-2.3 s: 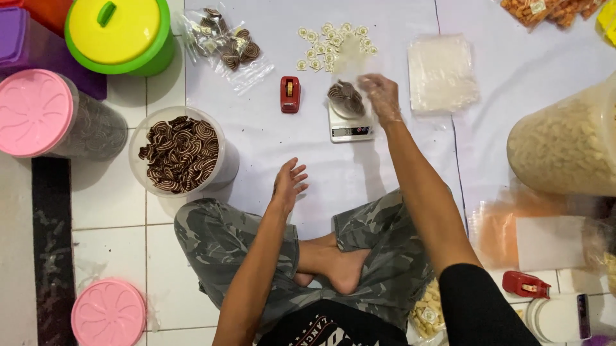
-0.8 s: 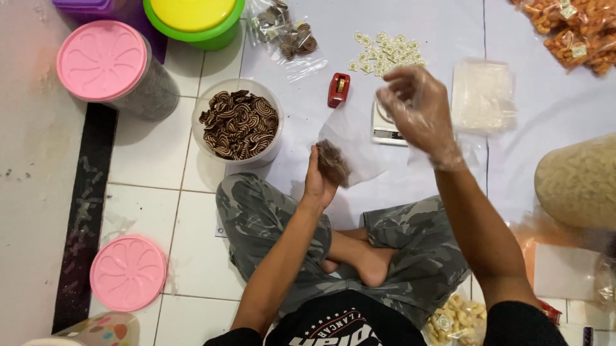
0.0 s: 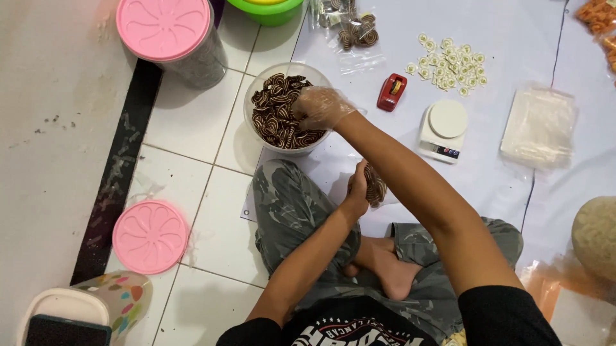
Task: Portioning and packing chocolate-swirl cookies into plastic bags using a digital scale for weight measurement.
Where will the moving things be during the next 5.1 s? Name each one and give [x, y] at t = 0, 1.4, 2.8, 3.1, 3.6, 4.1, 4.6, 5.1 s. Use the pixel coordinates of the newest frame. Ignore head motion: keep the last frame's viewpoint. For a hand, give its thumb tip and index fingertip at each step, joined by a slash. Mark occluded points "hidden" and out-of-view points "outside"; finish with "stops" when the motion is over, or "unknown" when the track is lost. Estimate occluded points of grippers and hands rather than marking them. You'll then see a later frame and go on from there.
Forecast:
clear plastic bag of chocolate-swirl cookies: [374, 185] [384, 161] [372, 161] [377, 156] [397, 160] [442, 148] [448, 116] [451, 116]
chocolate-swirl cookie: hidden hidden [349, 96] [452, 126] hidden hidden hidden hidden
left hand: [368, 159]/[378, 173] [365, 155]/[375, 166] [353, 143]/[372, 148] [358, 142]/[375, 141] [384, 140]/[399, 141] [407, 138]/[422, 139] [375, 156]/[379, 157] [378, 160]/[382, 162]
right hand: [301, 124]/[300, 122] [277, 143]/[282, 133] [366, 94]/[354, 91] [465, 128]/[464, 127] [464, 142]/[473, 128] [489, 140]/[480, 136] [484, 111]/[478, 111] [494, 127]/[494, 146]

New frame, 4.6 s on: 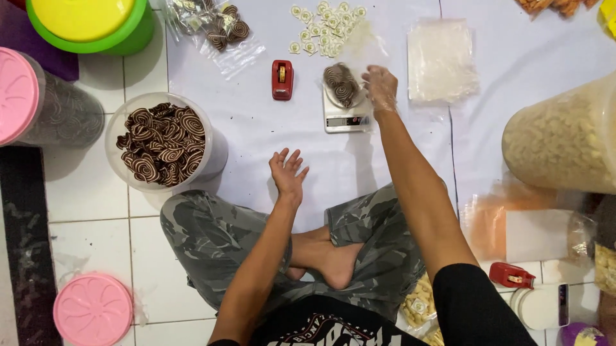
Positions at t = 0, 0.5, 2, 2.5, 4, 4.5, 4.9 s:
clear plastic bag of chocolate-swirl cookies: [344, 82] [348, 81] [354, 160] [335, 183] [330, 182] [325, 181] [326, 179]
left hand: [274, 152]/[286, 149] [281, 155]/[292, 152] [348, 193]/[347, 165] [304, 170]/[322, 175] [305, 182]/[322, 179] [296, 184]/[318, 176] [293, 187]/[311, 176]
right hand: [370, 67]/[368, 67] [386, 79]/[401, 96] [399, 140]/[419, 112] [370, 175]/[359, 170] [371, 186]/[363, 173] [371, 170]/[365, 171] [367, 177]/[357, 171]

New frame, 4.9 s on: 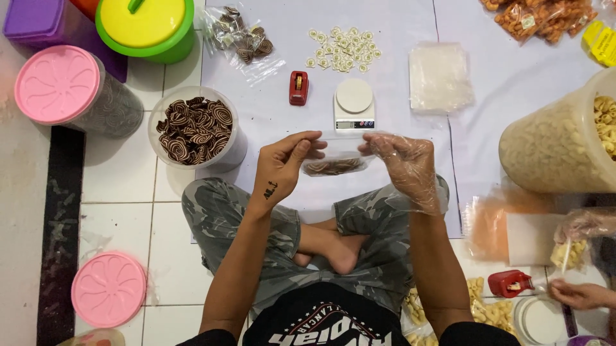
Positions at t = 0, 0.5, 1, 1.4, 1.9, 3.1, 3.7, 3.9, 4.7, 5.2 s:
clear plastic bag of chocolate-swirl cookies: [335, 163] [335, 167] [332, 162] [333, 159] [356, 168] [345, 155] [334, 133] [344, 123] [359, 157] [351, 166]
left hand: [309, 142]/[324, 135] [303, 141]/[312, 142] [309, 148]/[309, 142] [303, 143]/[310, 135] [342, 156]/[348, 143] [318, 133]/[332, 129] [290, 105]/[311, 99] [293, 102]/[312, 89] [355, 133]/[357, 139] [354, 142]/[351, 148]
right hand: [371, 138]/[362, 137] [371, 139]/[367, 137] [368, 145]/[366, 126] [374, 139]/[372, 132] [356, 152]/[352, 144] [369, 136]/[361, 130] [369, 111]/[370, 100] [370, 104]/[369, 97] [373, 139]/[368, 126] [365, 141]/[358, 131]

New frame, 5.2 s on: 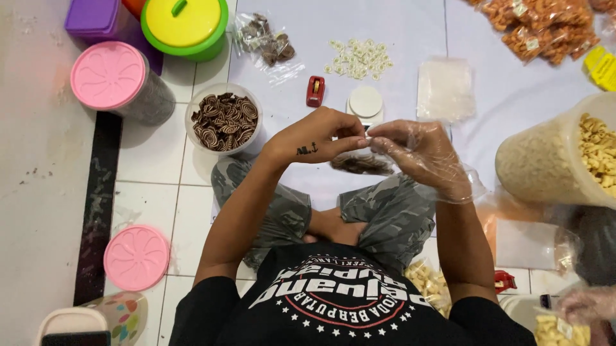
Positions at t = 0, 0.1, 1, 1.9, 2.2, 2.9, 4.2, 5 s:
clear plastic bag of chocolate-swirl cookies: [361, 161] [362, 155] [359, 131] [355, 120] [352, 125] [355, 119] [353, 117] [350, 124]
left hand: [365, 141]/[362, 146] [364, 143]/[360, 145] [329, 104]/[343, 97] [323, 97]/[331, 91] [318, 100]/[333, 99] [321, 99]/[332, 93] [321, 98]/[332, 86] [327, 114]/[333, 111]
right hand: [373, 141]/[369, 133] [373, 137]/[368, 130] [395, 111]/[395, 102] [391, 98]/[390, 92] [390, 101]/[388, 98] [389, 99]/[393, 93] [389, 103]/[393, 92] [384, 128]/[378, 98]

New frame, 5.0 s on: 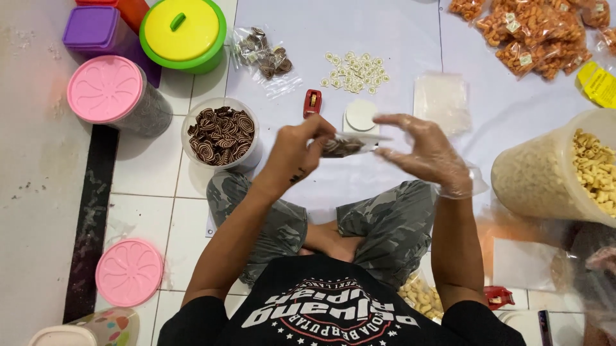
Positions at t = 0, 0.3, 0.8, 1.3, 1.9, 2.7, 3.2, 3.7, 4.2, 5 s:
clear plastic bag of chocolate-swirl cookies: [346, 146] [333, 167] [341, 173] [342, 174] [345, 174] [346, 177] [335, 173] [338, 172] [342, 162] [375, 161]
left hand: [324, 136]/[330, 133] [326, 147]/[330, 146] [318, 153]/[324, 153] [328, 162]/[332, 161] [335, 161]/[336, 146] [315, 99]/[317, 109] [320, 102]/[320, 106] [315, 109]/[316, 111] [315, 115]/[316, 118] [370, 143]/[373, 152]
right hand: [381, 150]/[374, 120] [344, 160]/[348, 160] [376, 171]/[382, 180] [380, 180]/[382, 161] [355, 167]/[353, 168] [361, 178]/[358, 180] [348, 174]/[345, 176] [350, 174]/[347, 177] [357, 164]/[354, 166] [378, 143]/[370, 141]

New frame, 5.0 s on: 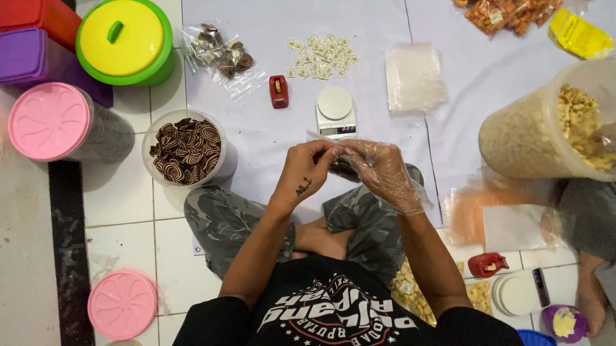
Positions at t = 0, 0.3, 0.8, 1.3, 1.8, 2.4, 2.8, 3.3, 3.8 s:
clear plastic bag of chocolate-swirl cookies: [344, 165] [346, 176] [345, 189] [343, 190] [338, 190] [337, 193] [324, 185] [301, 147] [224, 71]
left hand: [336, 146]/[341, 153] [342, 152]/[342, 164] [346, 163]/[338, 144] [333, 164]/[333, 171] [329, 167]/[328, 166] [330, 179]/[327, 177] [317, 199]/[321, 161] [295, 152]/[294, 149] [280, 122]/[272, 116]
right hand: [344, 146]/[336, 144] [346, 158]/[338, 153] [346, 171]/[340, 168] [351, 175]/[348, 172] [343, 177]/[342, 177] [341, 181]/[338, 178] [337, 165]/[336, 163] [364, 151]/[375, 141] [350, 166]/[350, 156]

